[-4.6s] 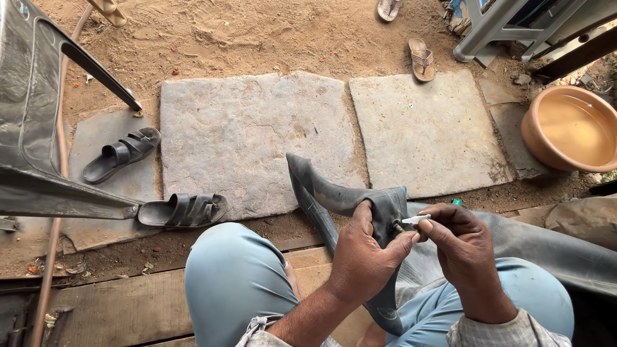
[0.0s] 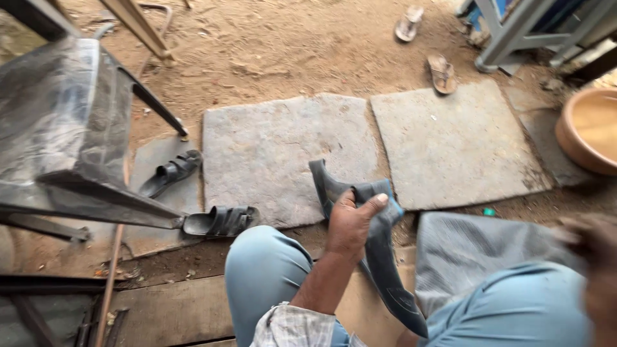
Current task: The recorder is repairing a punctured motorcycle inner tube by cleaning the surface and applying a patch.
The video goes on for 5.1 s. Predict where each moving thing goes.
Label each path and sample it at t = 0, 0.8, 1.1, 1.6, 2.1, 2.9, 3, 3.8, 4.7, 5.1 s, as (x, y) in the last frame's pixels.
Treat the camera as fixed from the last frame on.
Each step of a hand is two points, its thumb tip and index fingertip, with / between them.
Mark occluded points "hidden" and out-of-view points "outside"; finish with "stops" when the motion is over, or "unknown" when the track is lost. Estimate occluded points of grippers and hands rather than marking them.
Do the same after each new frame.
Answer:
black rubber inner tube: (379, 236) (386, 239) (392, 240) (396, 244) (396, 246) (386, 240) (377, 234) (371, 239) (398, 247) (400, 251)
left hand: (383, 198)/(380, 190) (391, 204)/(388, 196) (397, 207)/(394, 199) (398, 217)/(394, 199) (403, 225)/(397, 201) (393, 202)/(392, 201) (385, 196)/(379, 198) (358, 190)/(362, 187) (405, 203)/(401, 202) (405, 205)/(404, 203)

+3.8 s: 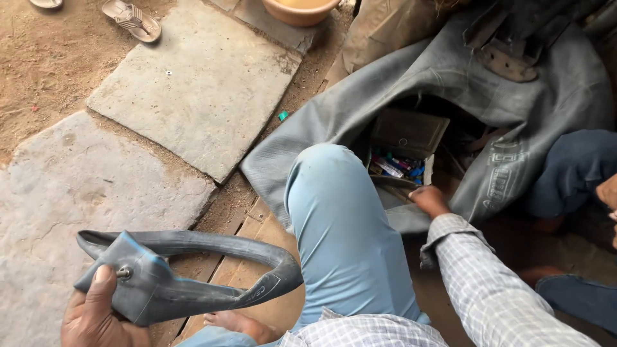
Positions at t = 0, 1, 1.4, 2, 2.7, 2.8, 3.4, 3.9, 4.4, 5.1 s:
black rubber inner tube: (178, 287) (200, 275) (193, 291) (187, 291) (195, 285) (195, 285) (192, 287) (195, 284) stops
left hand: (104, 272)/(112, 257) (160, 237)/(163, 234) (147, 254)/(153, 245) (140, 257)/(152, 246) (156, 250)/(161, 239) (156, 250)/(163, 239) (152, 254)/(158, 240) (152, 253)/(161, 238) stops
right hand: (410, 195)/(413, 195) (374, 151)/(368, 145) unknown

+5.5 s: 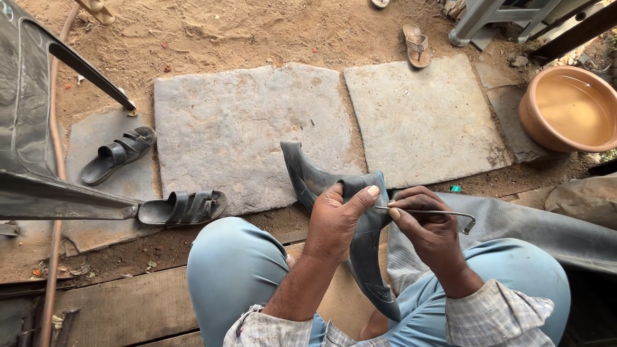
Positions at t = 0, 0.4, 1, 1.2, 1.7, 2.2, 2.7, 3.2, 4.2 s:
black rubber inner tube: (365, 235) (366, 235) (364, 235) (364, 236) (364, 234) (362, 238) (363, 239) (364, 238) (372, 246)
bent metal rod valve tool: (426, 211) (426, 213) (423, 217) (421, 216) (418, 213) (416, 216) (418, 217) (419, 217) (436, 236)
left hand: (372, 192)/(372, 185) (374, 193)/(374, 187) (372, 192)/(373, 188) (370, 192)/(371, 188) (367, 190)/(369, 189) (366, 192)/(369, 191) (368, 193)/(369, 190) (368, 194)/(370, 191) (379, 206)/(384, 199)
right hand: (394, 214)/(391, 208) (393, 216)/(390, 211) (388, 216)/(388, 213) (386, 214)/(387, 212) (382, 211)/(384, 211) (382, 214)/(383, 213) (382, 214)/(384, 212) (383, 213)/(385, 212) (394, 230)/(394, 225)

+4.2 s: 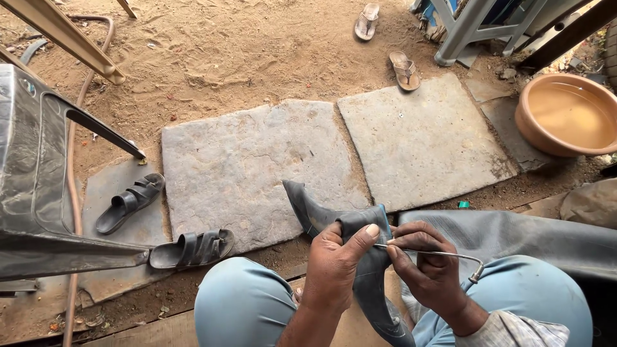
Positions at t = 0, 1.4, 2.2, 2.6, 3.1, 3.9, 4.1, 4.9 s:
bent metal rod valve tool: (432, 253) (426, 255) (423, 245) (422, 245) (418, 248) (413, 240) (423, 271) (420, 239)
left hand: (371, 229)/(376, 221) (369, 223)/(371, 218) (368, 222)/(369, 217) (368, 222)/(370, 217) (366, 221)/(368, 216) stops

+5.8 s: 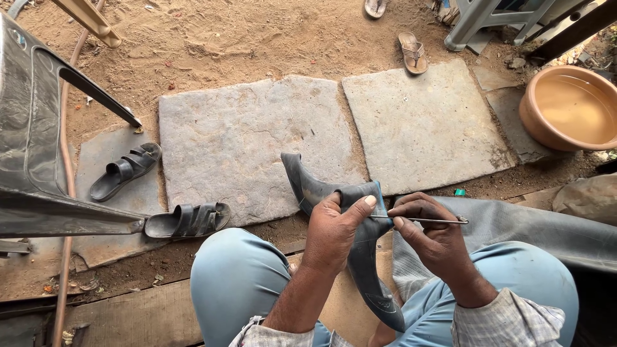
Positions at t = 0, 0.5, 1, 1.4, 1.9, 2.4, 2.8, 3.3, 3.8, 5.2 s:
black rubber inner tube: (363, 241) (364, 241) (364, 240) (357, 238) (359, 233) stops
bent metal rod valve tool: (420, 220) (420, 222) (419, 223) (428, 228) (440, 203) (429, 213) (438, 216) (434, 220) (433, 225) (430, 211)
left hand: (369, 200)/(370, 195) (370, 201)/(370, 195) (370, 202)/(371, 195) (365, 197)/(364, 193) (361, 196)/(361, 188) (362, 195)/(362, 190) (361, 194)/(362, 189) (360, 192)/(358, 189) (359, 192)/(358, 187) (362, 195)/(364, 188)
right hand: (397, 223)/(392, 215) (389, 225)/(387, 219) (388, 224)/(387, 218) (394, 225)/(393, 217) (418, 204)/(411, 204) (404, 213)/(397, 215) (408, 213)/(404, 219) (401, 217)/(398, 216) (400, 221)/(398, 214) (408, 215)/(403, 213)

